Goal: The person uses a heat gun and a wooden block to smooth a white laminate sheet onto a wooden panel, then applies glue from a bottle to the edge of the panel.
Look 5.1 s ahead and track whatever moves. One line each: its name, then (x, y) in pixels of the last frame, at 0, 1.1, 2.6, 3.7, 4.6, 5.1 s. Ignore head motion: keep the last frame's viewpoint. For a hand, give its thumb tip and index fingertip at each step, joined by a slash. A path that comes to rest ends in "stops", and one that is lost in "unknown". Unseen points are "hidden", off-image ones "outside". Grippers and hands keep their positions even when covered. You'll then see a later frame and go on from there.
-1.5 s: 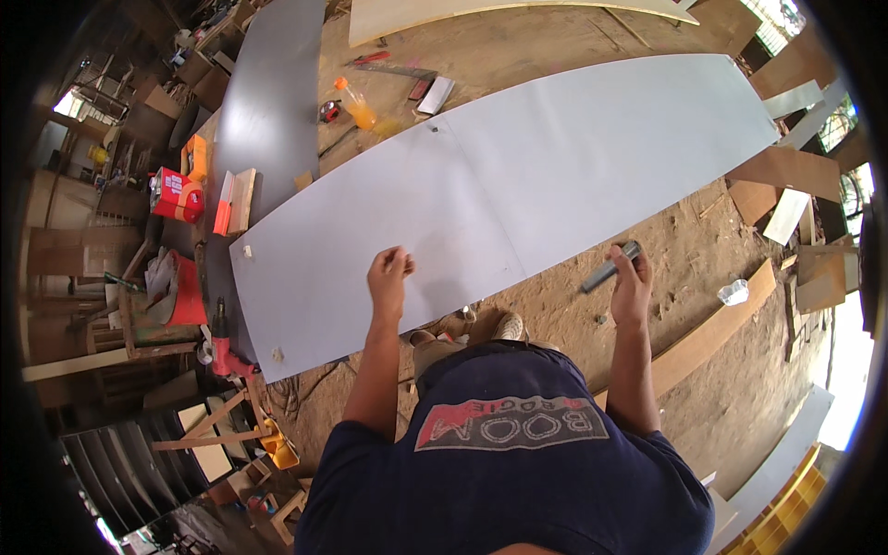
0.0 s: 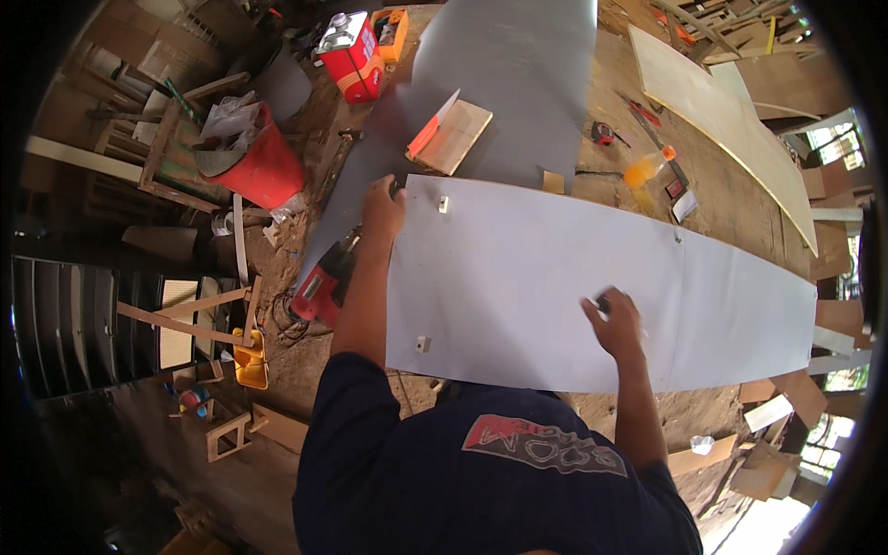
wooden panel with white laminate: (624, 294) (616, 304) (699, 249) (689, 237) (667, 233) (672, 236)
slim gray cutter tool: (394, 187) (509, 141) stops
left hand: (406, 190)/(395, 178) (517, 388)/(527, 357) (720, 353)/(726, 307) (781, 288)/(793, 260) (785, 250)/(777, 236) (803, 259)/(800, 250)
right hand: (590, 304)/(603, 309) (649, 364)/(663, 363) (800, 320)/(785, 326) (821, 279)/(824, 281) (815, 261)/(815, 257) (815, 264)/(815, 257)

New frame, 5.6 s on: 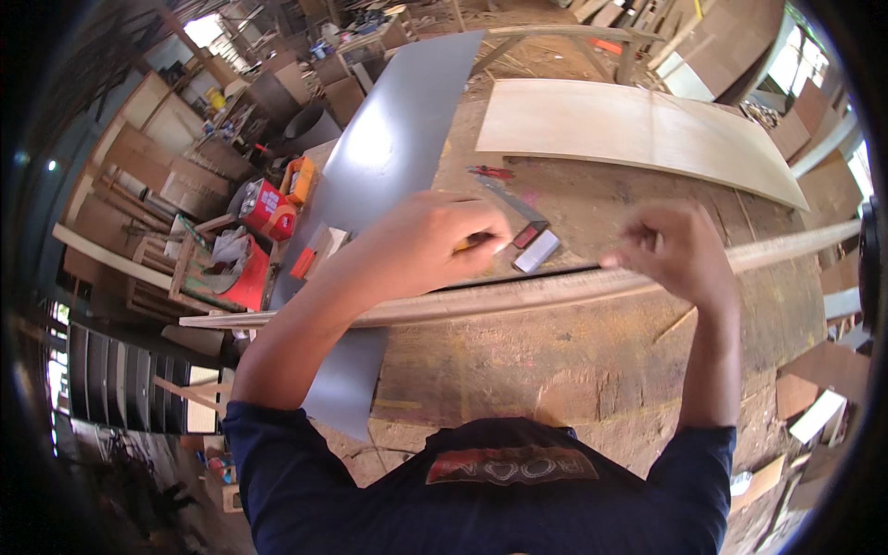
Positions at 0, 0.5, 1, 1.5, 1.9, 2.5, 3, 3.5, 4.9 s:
wooden panel with white laminate: (534, 291) (488, 340) (501, 330) (483, 301) (530, 277) (499, 301) (481, 324) (429, 337) (468, 316)
plastic glue bottle with orange cap: (465, 244) (465, 244) (460, 235) (634, 178) (635, 125) (646, 151) (713, 215) (625, 230) (632, 202)
left hand: (493, 248)/(488, 242) (392, 221)/(393, 203) (462, 222)/(465, 217) (594, 161)/(593, 131) (468, 268)/(468, 201) (445, 307)/(440, 281) (451, 329)/(437, 307) (462, 335)/(443, 320) (454, 319)/(438, 297)
right hand: (607, 263)/(638, 242) (615, 342)/(649, 296) (616, 344)/(653, 286) (624, 224)/(648, 165) (625, 191)/(648, 161) (669, 194)/(694, 155) (790, 233)/(764, 131) (784, 219)/(657, 92) (783, 145)/(650, 84)

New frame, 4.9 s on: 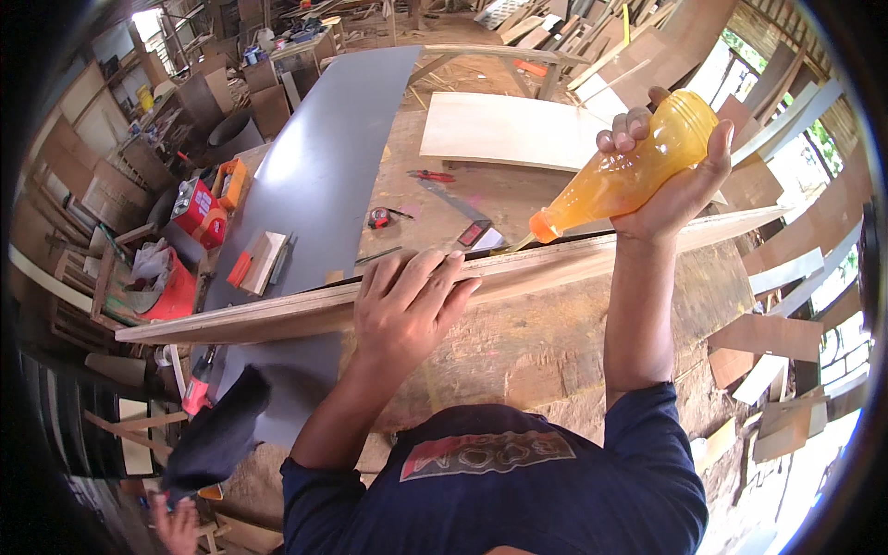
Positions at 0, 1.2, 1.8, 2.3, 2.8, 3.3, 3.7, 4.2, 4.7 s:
wooden panel with white laminate: (486, 277) (523, 271) (526, 267) (526, 267) (524, 267) (519, 269) (510, 270) (505, 271) (491, 272)
plastic glue bottle with orange cap: (631, 166) (697, 175) (705, 176) (711, 175) (704, 172) (664, 158) (634, 153) (600, 148) (567, 143)
right hand: (731, 127)/(650, 91) (773, 148)/(714, 113) (779, 151)/(729, 115) (784, 151)/(733, 116) (782, 147)/(724, 110) (749, 119)/(671, 83) (726, 100)/(630, 69) (685, 81)/(590, 65) (658, 71)/(552, 64)

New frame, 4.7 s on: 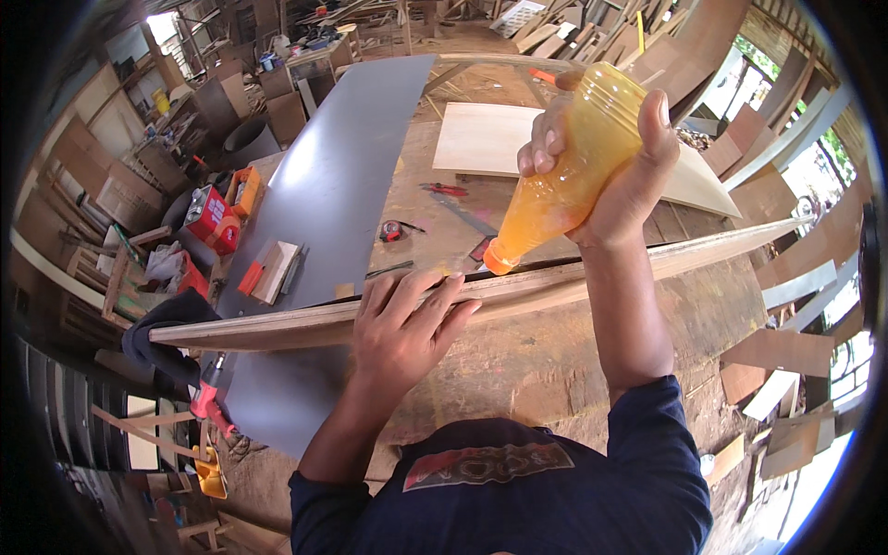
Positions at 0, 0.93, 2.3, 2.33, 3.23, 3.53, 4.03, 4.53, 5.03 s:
wooden panel with white laminate: (493, 297) (472, 294) (430, 305) (429, 305) (413, 313) (420, 310) (430, 304) (432, 304) (412, 311)
plastic glue bottle with orange cap: (569, 169) (545, 157) (451, 163) (445, 164) (365, 188) (366, 183) (478, 157) (487, 157) (385, 178)
left hand: (465, 304)/(456, 278) (374, 295)/(361, 283) (348, 279)/(321, 279) stops
right hand: (666, 90)/(555, 82) (633, 75)/(529, 77) (527, 49)/(421, 72) (519, 47)/(417, 72) (382, 59)/(329, 102) (397, 47)/(329, 101) (557, 45)/(447, 67) (583, 54)/(450, 61) (420, 48)/(345, 96)

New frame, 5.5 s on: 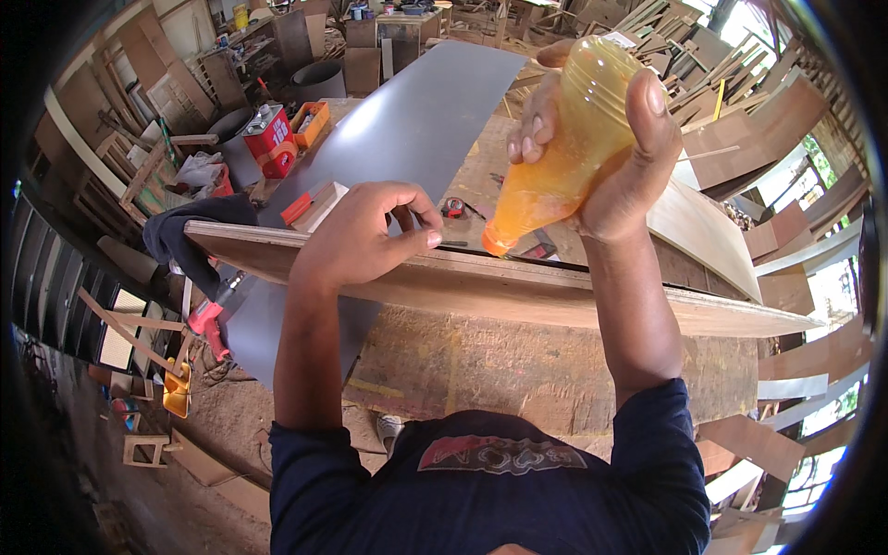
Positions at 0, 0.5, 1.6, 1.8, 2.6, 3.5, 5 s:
wooden panel with white laminate: (493, 286) (476, 283) (452, 281) (450, 281) (453, 283) (504, 284) (555, 289)
plastic glue bottle with orange cap: (562, 150) (523, 139) (454, 133) (450, 126) (391, 120) (618, 165) (724, 235)
left hand: (435, 240)/(429, 230) (436, 238)/(430, 225) (390, 220)/(374, 214) (385, 212)/(370, 210) (379, 204)/(367, 201) (377, 199)/(363, 198) (368, 197)/(353, 201)
right hand: (645, 65)/(534, 59) (592, 42)/(491, 63) (512, 13)/(437, 67) (507, 6)/(413, 39) outside/(368, 34) (702, 112)/(602, 82) (786, 211)/(735, 170)

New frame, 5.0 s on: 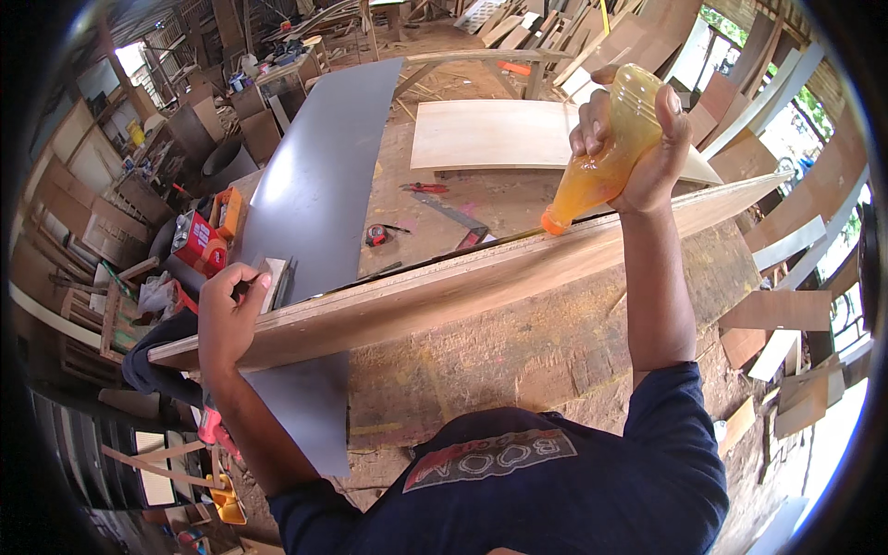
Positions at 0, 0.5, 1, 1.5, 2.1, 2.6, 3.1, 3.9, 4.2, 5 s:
wooden panel with white laminate: (472, 280) (482, 276) (490, 273) (494, 270) (497, 270) (498, 268) (498, 267) (498, 266) (498, 267) (491, 270)
plastic glue bottle with orange cap: (608, 150) (639, 154) (657, 154) (673, 156) (664, 144) (666, 141) (692, 145) (683, 146) (667, 141) (608, 135)
right hand: (671, 85)/(591, 74) (699, 97)/(631, 82) (708, 99)/(653, 88) (724, 105)/(676, 93) (726, 91)/(662, 71) (722, 87)/(658, 68) (741, 97)/(694, 81) (732, 96)/(685, 83) (719, 85)/(656, 68) (653, 65)/(593, 87)

